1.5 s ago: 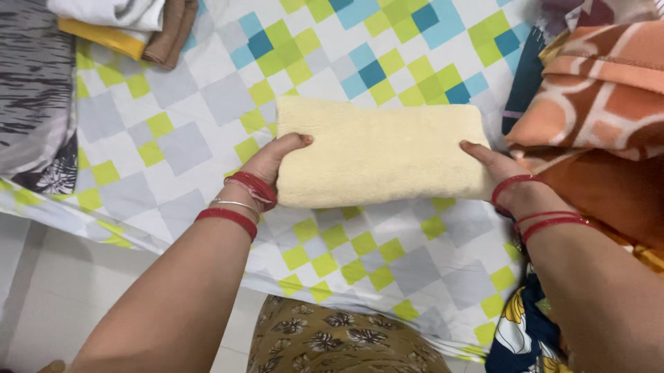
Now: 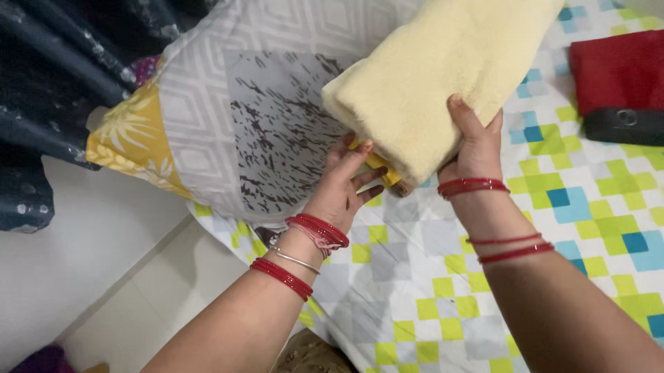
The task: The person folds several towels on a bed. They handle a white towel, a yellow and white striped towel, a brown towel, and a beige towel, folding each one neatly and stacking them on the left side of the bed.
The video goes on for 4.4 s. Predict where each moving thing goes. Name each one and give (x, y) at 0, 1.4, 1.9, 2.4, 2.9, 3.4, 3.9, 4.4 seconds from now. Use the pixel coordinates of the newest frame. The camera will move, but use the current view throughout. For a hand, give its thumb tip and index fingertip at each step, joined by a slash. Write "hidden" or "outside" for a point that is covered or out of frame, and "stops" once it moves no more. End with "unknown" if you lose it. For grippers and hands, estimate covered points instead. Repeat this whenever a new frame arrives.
beige folded towel: (441, 78) (400, 122) stops
left hand: (364, 151)/(360, 136) (498, 221)/(497, 223) outside outside outside outside outside outside
right hand: (451, 105)/(471, 86) (613, 278)/(594, 279) outside outside outside unknown

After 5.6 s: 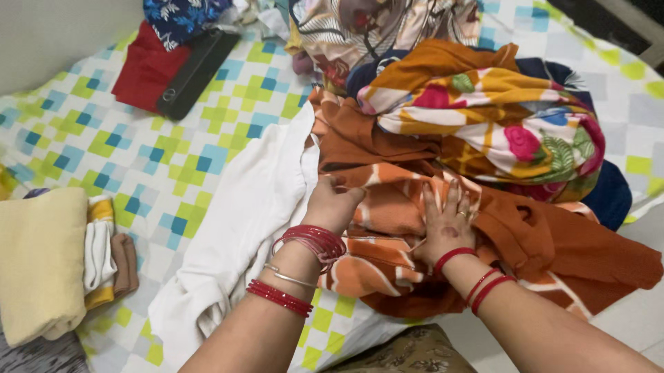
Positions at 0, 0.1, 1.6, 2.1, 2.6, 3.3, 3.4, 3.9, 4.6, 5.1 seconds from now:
white towel: (244, 228) (244, 228) (244, 228) (244, 228) (244, 228) (244, 228) (244, 228) (244, 228) (279, 221) (275, 211)
orange patterned blanket: (436, 228) (438, 224) (422, 177) (481, 128) (436, 129) (475, 41) (488, 30) (442, 53) stops
mustard multicolored floral cloth: (493, 119) (493, 119) (493, 119) (493, 119) (493, 119) (493, 119) (493, 119) (527, 152) (513, 162) (513, 162)
left hand: (361, 188)/(341, 178) (371, 183)/(352, 174) (386, 237)/(385, 252) outside (422, 28)/(405, 56) outside outside (317, 197)/(299, 185) (219, 291)/(189, 289) (200, 264)/(218, 250)
right hand: (411, 252)/(430, 183) (418, 244)/(438, 176) (455, 224)/(467, 186) (483, 162)/(516, 164) (433, 225)/(478, 164) outside outside (446, 145)/(474, 95) (306, 247)/(307, 229) (286, 221)/(296, 247)

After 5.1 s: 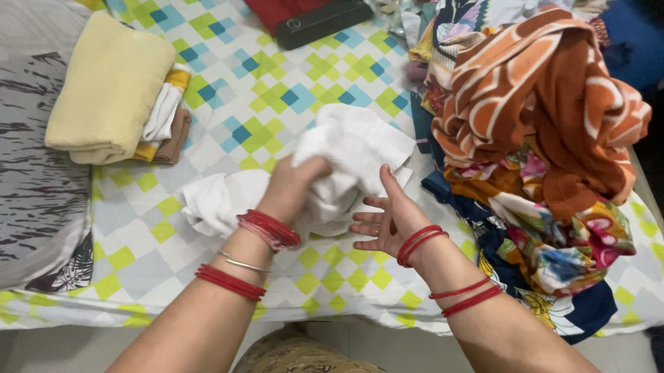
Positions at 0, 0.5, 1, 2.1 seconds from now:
white towel: (327, 171) outside hidden hidden
left hand: (322, 164)/(331, 163) (475, 290)/(472, 262) outside outside
right hand: (387, 172)/(367, 203) (600, 273)/(571, 267) unknown

